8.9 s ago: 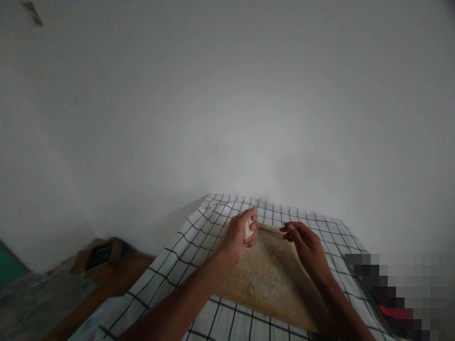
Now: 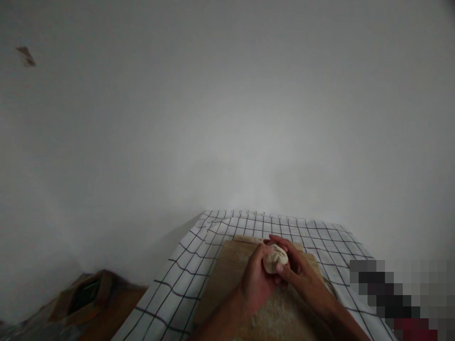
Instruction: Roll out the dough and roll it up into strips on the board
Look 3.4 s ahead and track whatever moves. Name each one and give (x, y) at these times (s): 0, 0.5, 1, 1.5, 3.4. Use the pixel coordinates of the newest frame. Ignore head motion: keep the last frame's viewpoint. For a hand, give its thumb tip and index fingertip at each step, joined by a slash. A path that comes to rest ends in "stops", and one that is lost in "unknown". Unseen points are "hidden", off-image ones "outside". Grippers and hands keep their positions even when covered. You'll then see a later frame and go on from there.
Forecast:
pale lump of dough: (274, 260) (279, 269) (277, 267) (282, 261) (302, 263)
left hand: (272, 246)/(285, 252) (278, 247)/(294, 262) unknown
right hand: (276, 264)/(270, 239) (278, 269)/(270, 257) (278, 261)/(270, 254) (285, 248)/(276, 237) (298, 236)/(296, 252)

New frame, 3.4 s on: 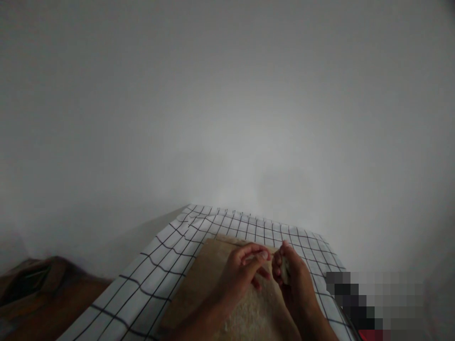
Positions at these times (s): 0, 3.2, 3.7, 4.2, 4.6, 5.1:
pale lump of dough: (284, 270) (261, 313) (261, 279) (247, 285) (275, 282) (249, 251)
right hand: (284, 242)/(279, 258) (271, 254)/(246, 269) unknown

